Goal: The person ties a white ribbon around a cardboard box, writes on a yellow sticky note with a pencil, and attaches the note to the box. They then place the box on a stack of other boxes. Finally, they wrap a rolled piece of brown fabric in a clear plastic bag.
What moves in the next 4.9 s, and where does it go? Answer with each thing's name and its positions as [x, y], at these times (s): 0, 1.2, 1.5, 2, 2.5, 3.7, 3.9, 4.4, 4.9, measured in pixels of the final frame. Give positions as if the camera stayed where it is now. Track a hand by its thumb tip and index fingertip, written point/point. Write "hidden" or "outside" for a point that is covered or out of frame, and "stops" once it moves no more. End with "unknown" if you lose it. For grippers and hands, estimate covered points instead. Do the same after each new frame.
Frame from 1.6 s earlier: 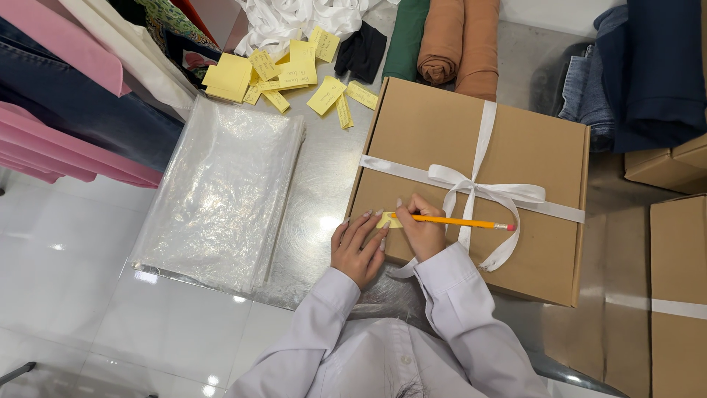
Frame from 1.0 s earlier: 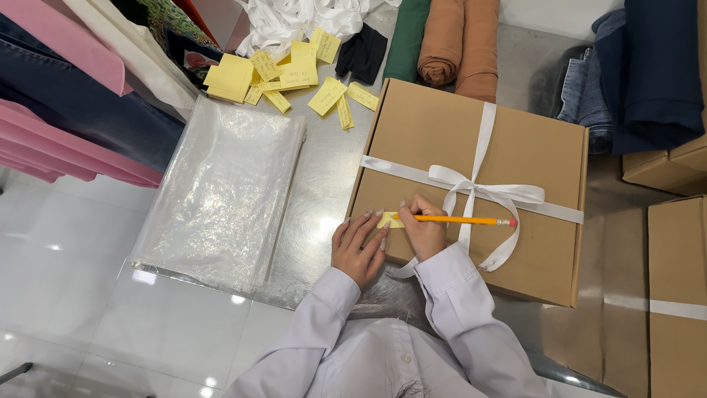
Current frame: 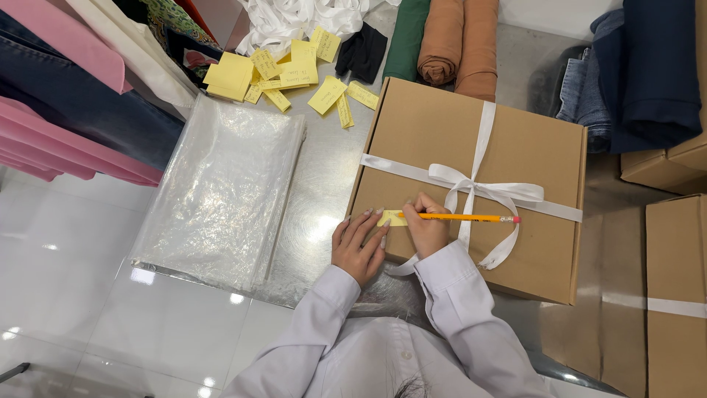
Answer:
orange pencil: [458, 217] [464, 218] [463, 218] [467, 217] [470, 219] [473, 222] [476, 222] stops
right hand: [409, 205]/[414, 217] [414, 202]/[419, 216] [413, 203]/[420, 218] [417, 202]/[424, 217] [420, 203]/[426, 216] [425, 207]/[430, 219] [428, 205]/[432, 218] stops

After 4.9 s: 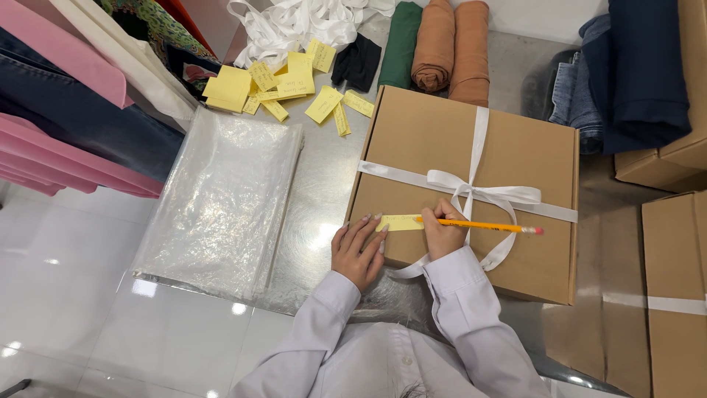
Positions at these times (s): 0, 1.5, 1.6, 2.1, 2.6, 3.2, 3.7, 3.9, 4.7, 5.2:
orange pencil: [477, 224] [452, 229] [453, 228] [454, 228] [457, 227] [480, 224] [463, 218] stops
right hand: [429, 212]/[434, 224] [404, 215]/[410, 227] [405, 214]/[411, 227] [407, 214]/[412, 226] [409, 214]/[414, 227] [418, 204]/[430, 216] [409, 214]/[418, 225] stops

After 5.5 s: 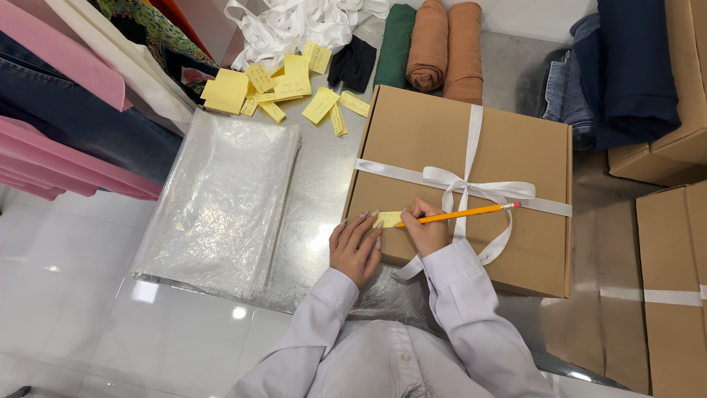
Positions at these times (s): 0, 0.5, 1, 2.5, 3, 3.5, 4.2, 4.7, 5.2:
right hand: [404, 213]/[412, 223] [404, 208]/[411, 222] [403, 210]/[411, 224] [415, 210]/[421, 222] [413, 211]/[420, 221] [414, 213]/[421, 223] [418, 209]/[425, 221] stops

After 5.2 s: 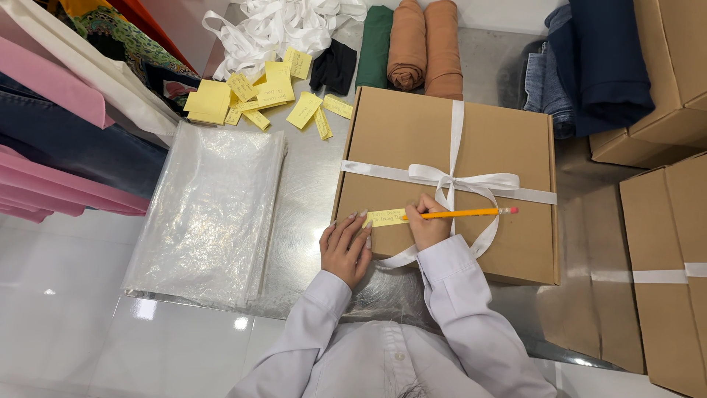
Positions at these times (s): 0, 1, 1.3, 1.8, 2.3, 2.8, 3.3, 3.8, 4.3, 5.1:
orange pencil: [458, 213] [477, 219] [452, 221] [360, 183] [303, 196] [290, 185] stops
yellow sticky note: [386, 218] [387, 217] [387, 218] [309, 209] [199, 201] [228, 192] [409, 173] [522, 177] [521, 188] [511, 192]
left hand: [368, 241]/[373, 227] [368, 241]/[373, 227] [367, 239]/[372, 224] [291, 239]/[292, 220] [186, 232]/[181, 213] [204, 212]/[209, 198] [334, 190]/[342, 175] [503, 174]/[498, 163] [500, 173]/[478, 193] [496, 189]/[483, 182]
right hand: [412, 206]/[419, 218] [425, 198]/[432, 208] [413, 180]/[420, 178] [360, 146]/[353, 136] [308, 164]/[303, 162] [288, 157]/[281, 163] [423, 172]/[423, 163] [535, 176]/[537, 169] [534, 184]/[532, 179] [527, 192]/[537, 182]

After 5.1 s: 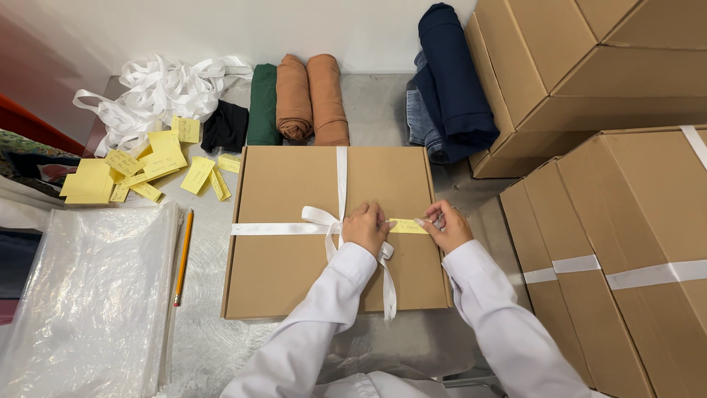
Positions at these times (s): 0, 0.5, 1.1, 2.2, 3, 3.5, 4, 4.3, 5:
yellow sticky note: [408, 227] [410, 227] [414, 226] [409, 225] [448, 287] outside outside outside outside
cardboard box with white ribbon: [337, 229] [337, 229] [337, 229] [334, 232] [347, 276] outside outside outside outside
left hand: [394, 226]/[381, 222] [390, 227]/[381, 223] [386, 231]/[389, 222] [273, 232]/[273, 219] [244, 271]/[248, 256] [402, 191]/[424, 188] [593, 159]/[564, 158] [629, 169]/[589, 159] [601, 164]/[577, 136]
right hand: [421, 225]/[427, 213] [443, 215]/[449, 213] [439, 230]/[448, 231] [431, 252]/[439, 250] [458, 336]/[454, 323] outside outside outside outside

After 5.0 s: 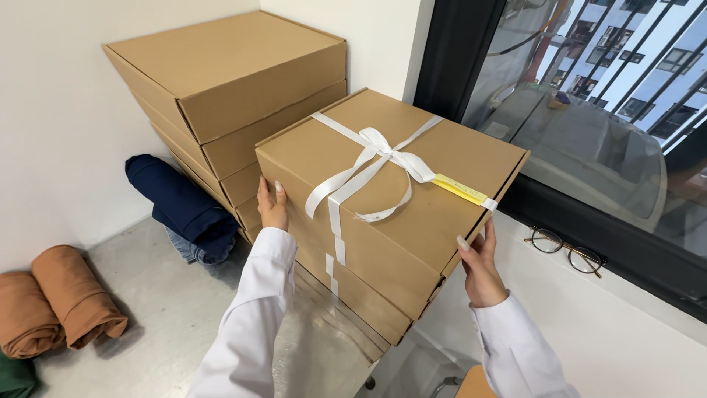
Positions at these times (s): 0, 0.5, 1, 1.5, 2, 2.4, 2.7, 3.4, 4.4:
left hand: [279, 185]/[261, 178] [271, 198]/[257, 189] [27, 355]/[47, 341] outside outside outside outside outside outside
right hand: [451, 232]/[489, 209] [443, 239]/[490, 193] [222, 299]/[218, 280] outside outside outside outside outside outside

